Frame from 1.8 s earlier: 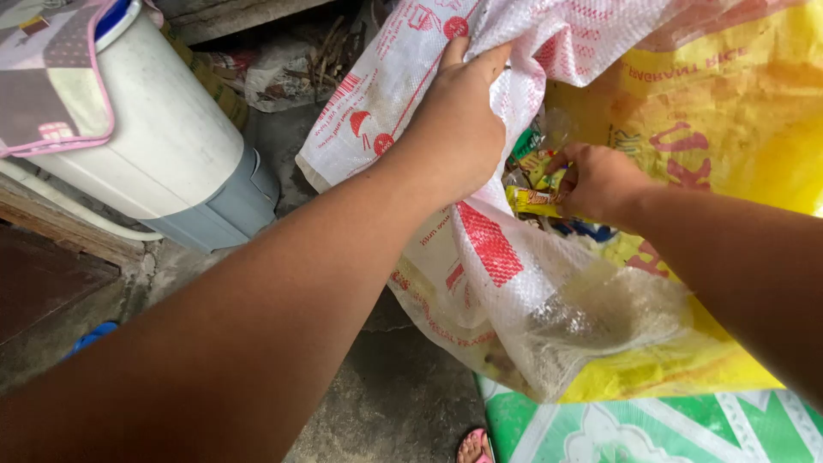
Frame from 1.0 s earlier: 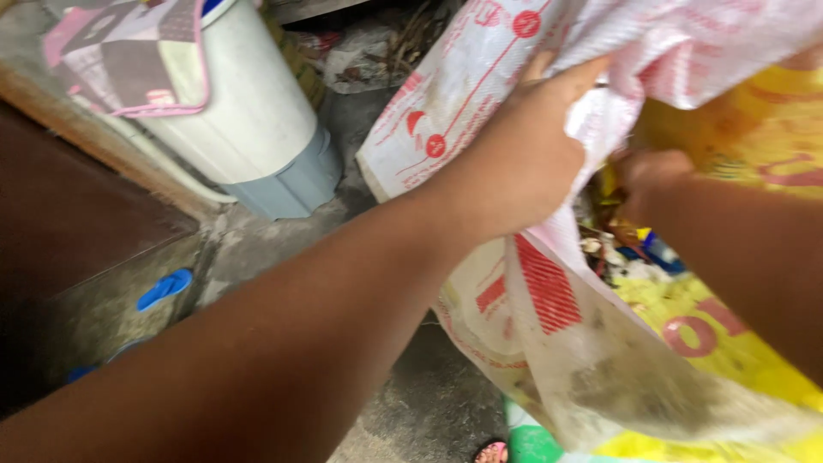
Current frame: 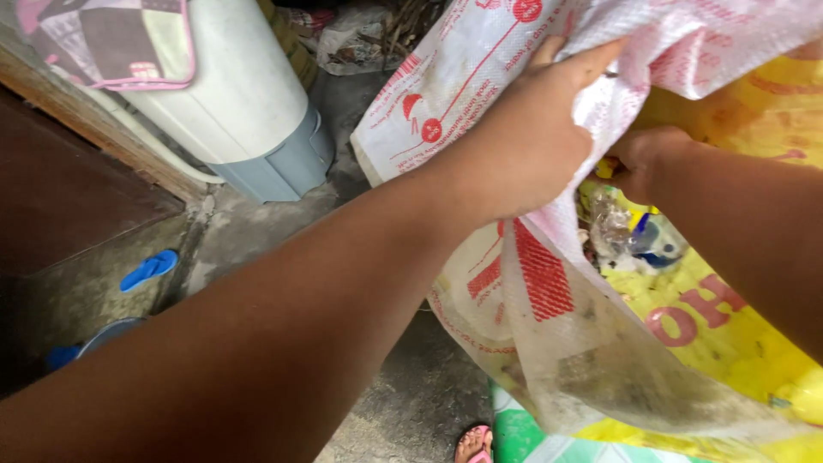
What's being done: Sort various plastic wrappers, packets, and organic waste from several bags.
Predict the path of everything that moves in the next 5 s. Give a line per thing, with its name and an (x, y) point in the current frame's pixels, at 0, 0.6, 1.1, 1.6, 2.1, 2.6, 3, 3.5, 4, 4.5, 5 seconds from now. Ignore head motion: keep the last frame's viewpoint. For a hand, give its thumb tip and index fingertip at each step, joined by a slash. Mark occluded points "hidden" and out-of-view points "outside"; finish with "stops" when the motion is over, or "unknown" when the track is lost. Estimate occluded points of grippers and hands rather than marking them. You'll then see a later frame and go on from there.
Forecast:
white and yellow woven sack with red diagrams: (604, 212) (662, 196) (640, 186) (632, 185) (621, 199) (644, 206) (791, 246) stops
bunch of green and yellow sachets: (606, 168) (602, 288) (594, 216) (607, 210) (621, 285) (652, 272) (788, 276) hidden outside hidden hidden
left hand: (563, 136)/(623, 38) (558, 142)/(619, 51) (562, 147)/(626, 58) (564, 178)/(643, 96) (599, 228)/(683, 181) (607, 232)/(698, 149) (769, 180)/outside unknown
right hand: (590, 133)/(580, 131) (581, 284)/(570, 272) (614, 222)/(615, 197) (611, 216)/(635, 204) (637, 280)/(629, 270) (665, 297)/(677, 294) (806, 309)/outside unknown

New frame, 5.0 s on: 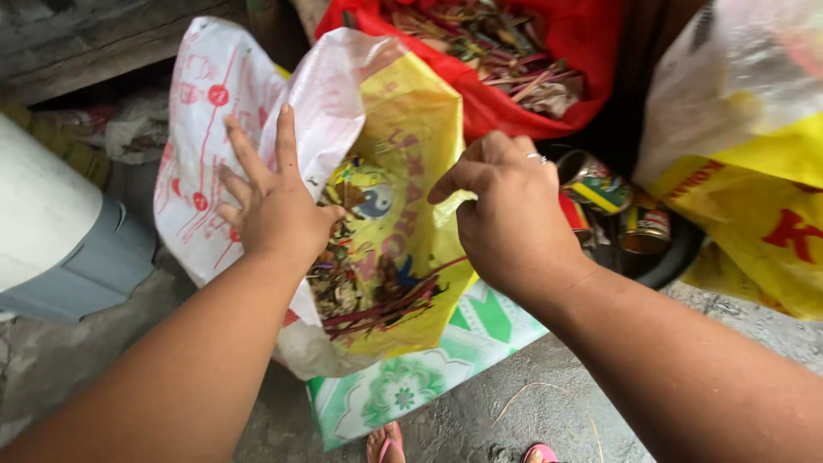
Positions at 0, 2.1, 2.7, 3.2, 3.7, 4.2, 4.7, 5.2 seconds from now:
white and yellow woven sack with red diagrams: (321, 186) (259, 144) (307, 144) (339, 172) (317, 185) (345, 184) (315, 197) (315, 197)
crumpled translucent plastic bag: hidden hidden hidden hidden (329, 195) (329, 195) (367, 217) (382, 230)
left hand: (340, 218)/(282, 105) outside (192, 137)/(211, 108) (257, 217)/(255, 234) (314, 181)/(342, 122) (314, 177)/(333, 124) (373, 199)/(382, 178) (418, 155)/(435, 167)
right hand: (477, 203)/(439, 196) (400, 175)/(418, 134) (418, 167)/(431, 127) (344, 217)/(340, 165) (319, 243)/(343, 200) (395, 249)/(383, 247) (418, 190)/(420, 176) (402, 209)/(427, 205)

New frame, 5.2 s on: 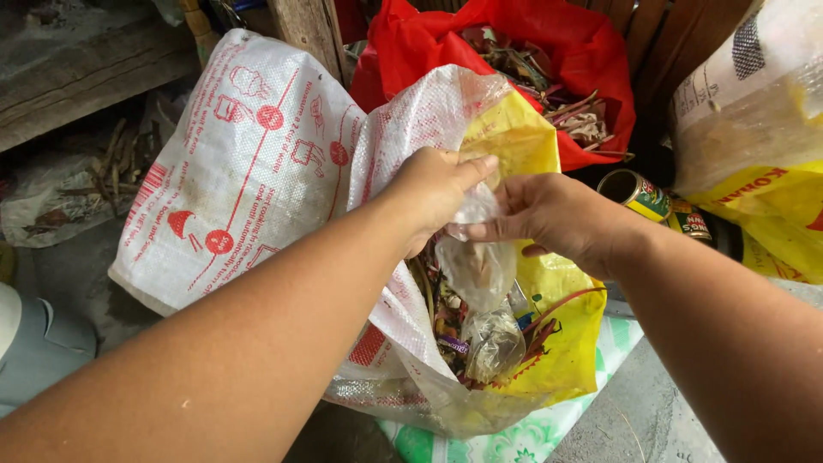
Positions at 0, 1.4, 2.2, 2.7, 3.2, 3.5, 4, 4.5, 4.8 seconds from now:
crumpled translucent plastic bag: (476, 247) (547, 188) (506, 274) (528, 275) (572, 187) (592, 183) (615, 171) (617, 175) (634, 155)
crumpled brown paper: (473, 261) (493, 210) (495, 201) (514, 214) (490, 158) (508, 6) (497, 39) (488, 67) (484, 81)
left hand: (492, 160)/(500, 173) (478, 200)/(482, 208) (507, 170)/(482, 132) (546, 220)/(530, 174) (499, 151)/(488, 137) (512, 28)/outside (451, 99)/(448, 90) (544, 110)/(536, 67) (593, 170)/(581, 159)
right hand: (477, 222)/(489, 216) (592, 152)/(573, 151) (525, 224)/(512, 181) (539, 204)/(518, 179) (581, 146)/(542, 123) (589, 124)/(559, 133) (639, 175)/(597, 144) (602, 170)/(596, 160) (632, 135)/(635, 87)

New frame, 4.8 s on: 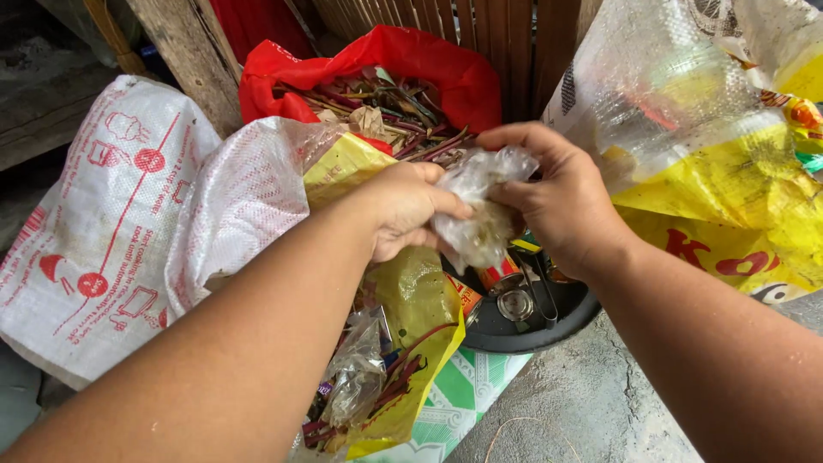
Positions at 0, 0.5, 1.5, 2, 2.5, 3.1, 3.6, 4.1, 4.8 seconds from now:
yellow and white sack of wrappers: (694, 154) (694, 154) (683, 184) (666, 204) (667, 187) (583, 172) stops
crumpled translucent plastic bag: (481, 203) (735, 39) hidden hidden hidden hidden hidden hidden hidden
small clear plastic wrapper: (354, 373) (354, 373) (354, 373) (354, 373) (354, 373) (354, 373) (372, 348) (392, 243) (430, 253)
small silver foil packet: (379, 328) (379, 328) (379, 328) (379, 328) (379, 328) (379, 328) (379, 328) (379, 328) (377, 285)
left hand: (469, 211)/(471, 196) (548, 90)/(546, 86) (604, 197)/(602, 155) (598, 194)/(605, 149) (603, 198)/(664, 99) (335, 273)/(339, 269) (338, 306)/(351, 306) (373, 289)/(376, 293) (387, 290)/(385, 279)
right hand: (487, 182)/(489, 136) (684, 47)/(692, 12) (589, 184)/(573, 187) (649, 148)/(648, 120) (669, 129)/(650, 120) (445, 176)/(417, 177) (387, 329)/(369, 329) (414, 243)/(412, 238) (444, 239)/(448, 229)

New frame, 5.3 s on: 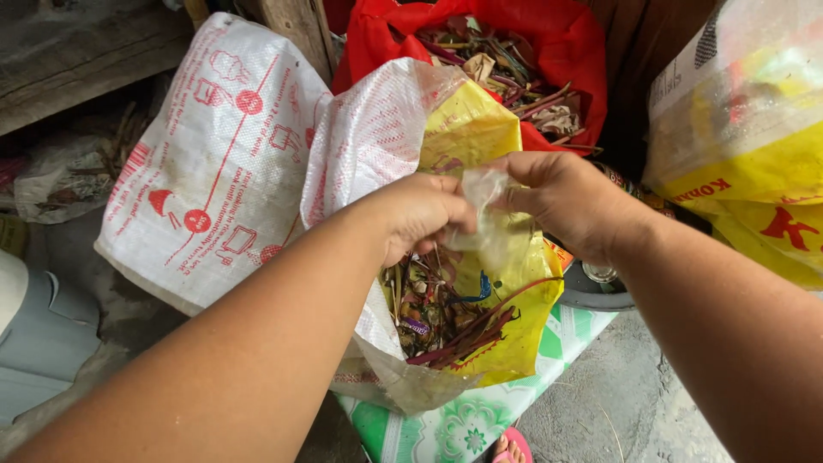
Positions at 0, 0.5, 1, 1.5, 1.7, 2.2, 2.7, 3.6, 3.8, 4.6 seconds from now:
yellow and white sack of wrappers: (739, 148) (739, 148) (739, 148) outside outside outside (643, 176) stops
small clear plastic wrapper: (484, 212) (483, 178) outside outside hidden hidden hidden hidden hidden hidden
small silver foil packet: (457, 231) (470, 196) hidden hidden hidden hidden hidden hidden hidden hidden
small blue wrapper scrap: (480, 289) (480, 289) (480, 289) (480, 289) (480, 289) (480, 289) (480, 289) (480, 289) (480, 289) (441, 279)
left hand: (473, 225)/(473, 215) (463, 179)/(470, 180) (674, 32)/(657, 29) (729, 135)/(787, 90) (741, 147)/(770, 108) (683, 157)/(717, 120) (420, 284)/(406, 290) (377, 325)/(380, 311) (396, 314)/(390, 303) (430, 274)/(425, 268)
right hand: (493, 201)/(472, 188) (471, 219)/(460, 197) (710, 68)/(733, 20) (799, 127)/(779, 171) (773, 170)/(745, 180) outside (544, 233)/(542, 226) (465, 262)/(445, 253) (461, 284)/(442, 276) (435, 253)/(432, 254)

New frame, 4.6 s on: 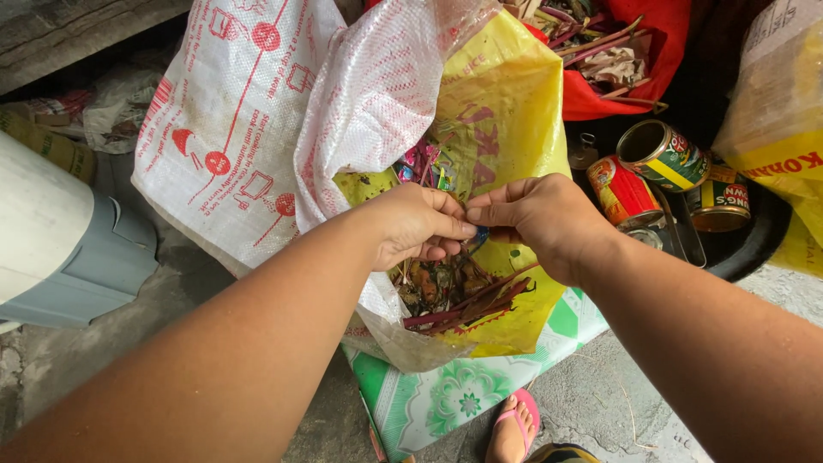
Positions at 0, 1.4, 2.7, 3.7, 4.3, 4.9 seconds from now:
small blue wrapper scrap: (475, 237) (501, 210) (515, 187) hidden (539, 195) hidden
small purple and silver wrapper: hidden (459, 245) (477, 188) (484, 154) (497, 149) hidden
blue and pink sachet: (420, 165) (420, 165) (416, 165) (417, 190) (391, 191) (443, 196)
left hand: (471, 231)/(466, 224) (454, 243)/(451, 244) (425, 189)/(423, 176) (412, 207)/(417, 193) (389, 191)/(392, 196) (413, 220)/(433, 212)
right hand: (478, 209)/(475, 209) (485, 230)/(474, 218) (482, 210)/(495, 214) (486, 188)/(497, 191) (485, 172)/(489, 183) (498, 171)/(475, 171)

